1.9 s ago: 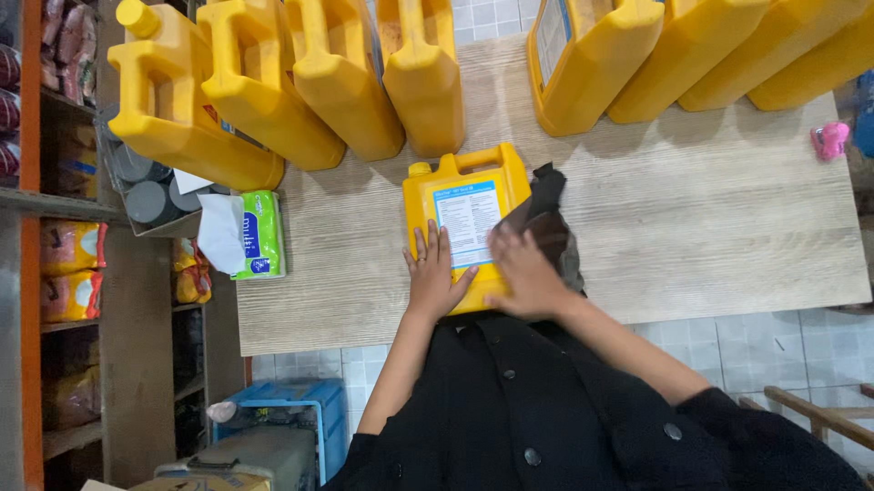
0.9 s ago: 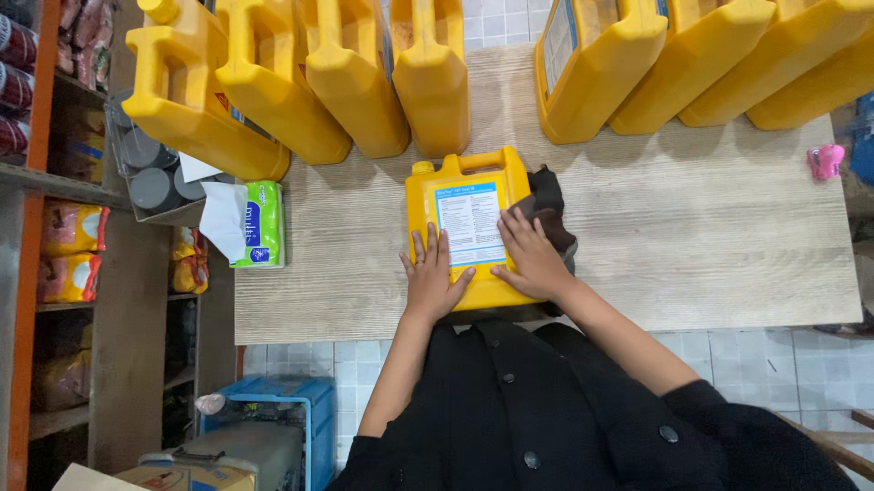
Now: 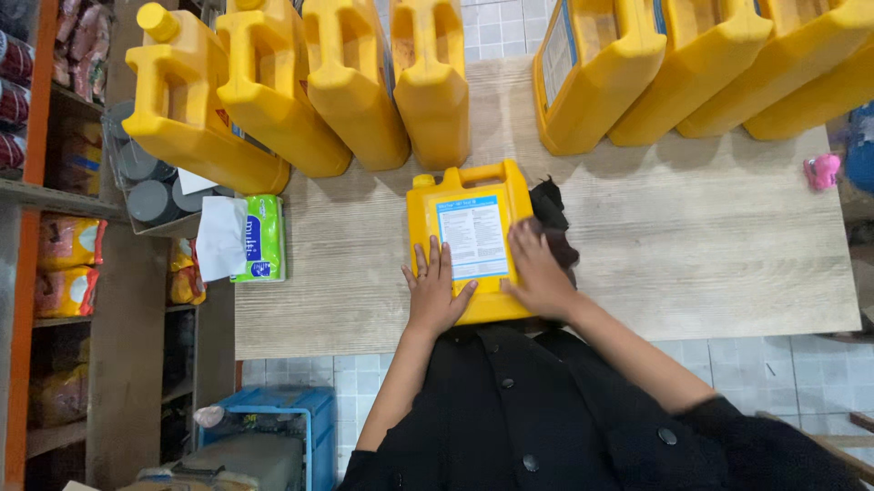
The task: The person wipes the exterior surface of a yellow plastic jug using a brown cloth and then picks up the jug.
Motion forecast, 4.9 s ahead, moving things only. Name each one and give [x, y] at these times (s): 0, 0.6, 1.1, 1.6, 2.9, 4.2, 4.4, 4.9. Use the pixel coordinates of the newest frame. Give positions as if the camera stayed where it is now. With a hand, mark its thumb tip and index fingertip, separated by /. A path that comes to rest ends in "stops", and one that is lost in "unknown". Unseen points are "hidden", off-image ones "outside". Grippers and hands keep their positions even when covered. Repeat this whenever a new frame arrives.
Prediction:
brown cloth: [553, 232] [550, 215] [549, 222] [551, 221] [538, 242] [533, 253] stops
right hand: [496, 282]/[505, 234] [487, 218]/[503, 178] [493, 262]/[502, 219] [487, 227]/[506, 188] [484, 284]/[478, 247] [480, 307]/[468, 268] stops

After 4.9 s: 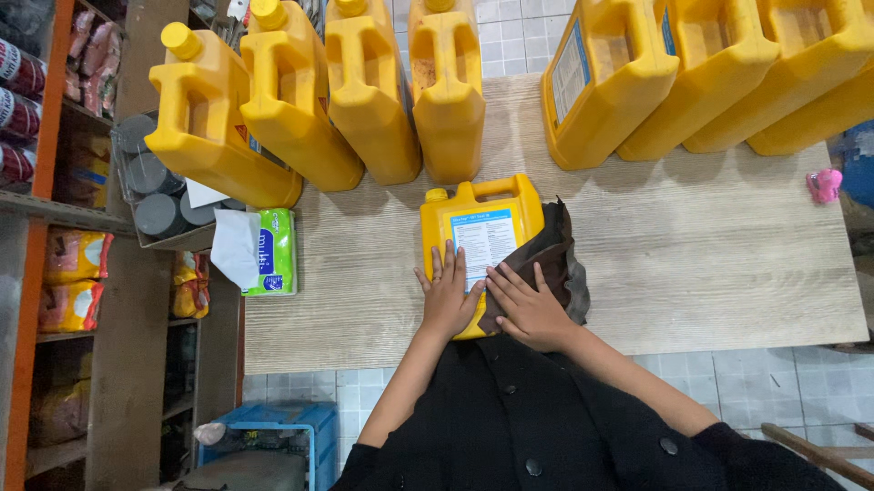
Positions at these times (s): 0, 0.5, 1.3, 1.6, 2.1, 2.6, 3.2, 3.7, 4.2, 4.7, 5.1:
brown cloth: [549, 265] [557, 241] [564, 233] [564, 233] [565, 233] [564, 233] [565, 232] [564, 231] [566, 231] [564, 249] [569, 225]
right hand: [496, 320]/[484, 281] [505, 273]/[499, 238] [517, 248]/[517, 209] [516, 249]/[517, 209] [515, 248]/[517, 208] [515, 248]/[517, 208] [516, 249]/[517, 209] [516, 249]/[518, 208] [516, 248]/[517, 208] [529, 282]/[527, 242] [521, 223]/[531, 187]

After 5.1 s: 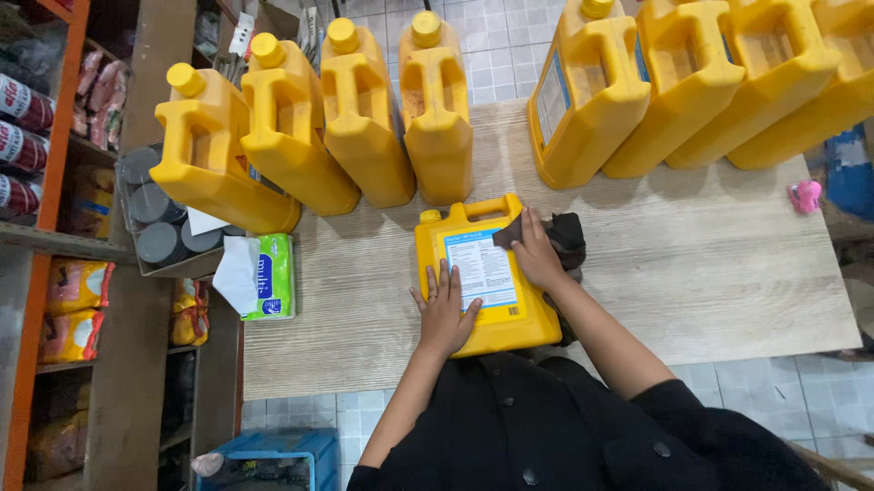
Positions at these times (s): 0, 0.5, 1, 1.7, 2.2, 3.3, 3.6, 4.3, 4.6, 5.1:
brown cloth: [560, 241] [561, 273] [555, 239] [530, 243] [523, 242] [541, 277] [536, 280] stops
right hand: [514, 240]/[522, 206] [535, 335]/[522, 303] [500, 242]/[500, 208] [461, 273]/[458, 241] [450, 271]/[440, 235] [511, 347]/[494, 312] [471, 336]/[466, 297] [483, 353]/[470, 313] [491, 355]/[478, 315] [489, 352]/[479, 311]

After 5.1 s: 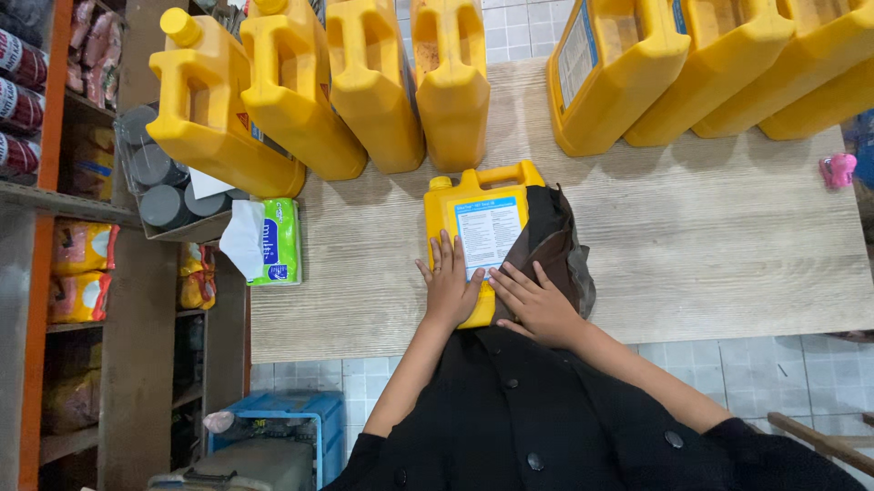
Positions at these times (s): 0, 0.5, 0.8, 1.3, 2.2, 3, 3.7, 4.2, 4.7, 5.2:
brown cloth: [550, 255] [550, 254] [549, 254] [550, 253] [550, 254] [558, 233] [551, 203] [534, 188] [561, 196] [571, 215]
right hand: [496, 323]/[487, 281] [496, 323]/[487, 280] [495, 323]/[488, 281] [495, 322]/[487, 280] [496, 322]/[488, 281] [492, 268]/[498, 233] [476, 212]/[480, 177] [451, 199]/[449, 174] [517, 160]/[517, 153] [530, 239]/[525, 213]

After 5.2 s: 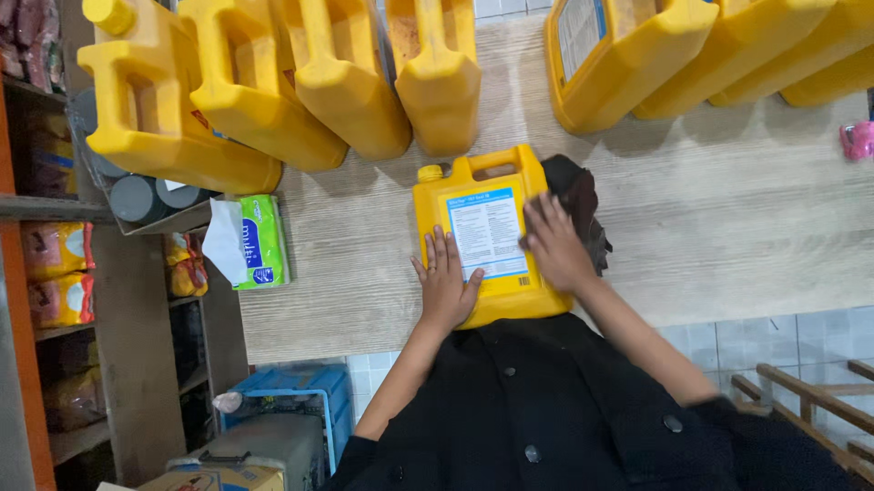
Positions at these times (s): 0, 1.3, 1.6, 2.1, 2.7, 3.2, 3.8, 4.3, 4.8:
yellow plastic jug: [489, 240] [489, 240] [489, 240] [489, 240] [492, 236] [484, 207] [456, 248] [454, 258] [448, 253]
brown cloth: [575, 213] [564, 235] [550, 250] [583, 225] [583, 205] [583, 205] [583, 205] [572, 219] [544, 252]
left hand: [480, 269]/[450, 234] [469, 268]/[450, 234] [467, 269]/[448, 236] [466, 238]/[441, 204] [453, 182]/[414, 165] [452, 202]/[395, 145] [444, 272]/[362, 197] [529, 299]/[419, 238] [524, 298]/[449, 244]
right hand: [530, 235]/[524, 205] [491, 269]/[481, 238] [490, 321]/[473, 296] [583, 234]/[584, 202] [512, 152]/[523, 136] [531, 169]/[545, 123] [522, 341]/[528, 288] [577, 256]/[565, 248] [515, 292]/[542, 263]

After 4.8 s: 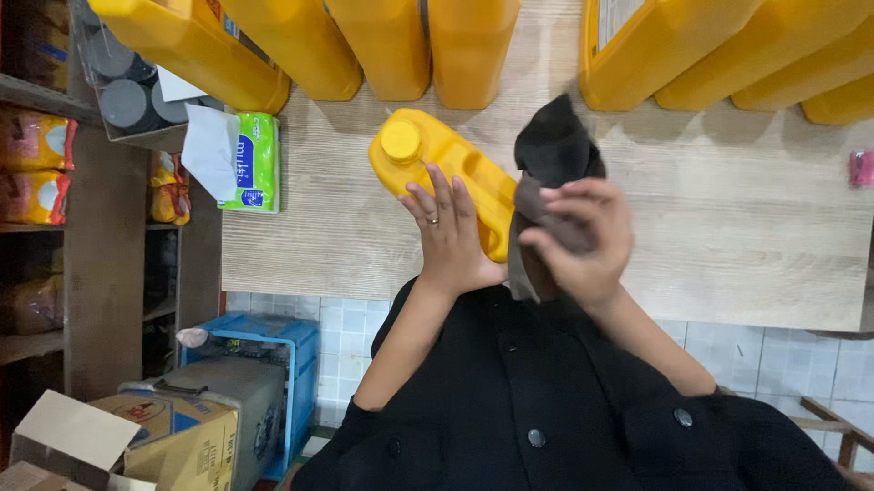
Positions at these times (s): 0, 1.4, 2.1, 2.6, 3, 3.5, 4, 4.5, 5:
brown cloth: [556, 195] [511, 193] [516, 185] [496, 184] [473, 192] [439, 150] [464, 193] [473, 146] [428, 138]
left hand: [521, 255]/[458, 176] [524, 271]/[435, 181] [515, 272]/[424, 183] [501, 267]/[397, 175] [503, 266]/[398, 175] [489, 261]/[379, 174] [473, 255]/[363, 174] [472, 235]/[349, 182] [467, 229]/[357, 138]
right hand: [517, 235]/[551, 207] [486, 248]/[477, 201] [494, 219]/[479, 206] [488, 208]/[469, 200] [457, 189]/[437, 174] [435, 195]/[428, 181] [445, 182]/[431, 172] [369, 165]/[360, 140] [411, 190]/[397, 91]

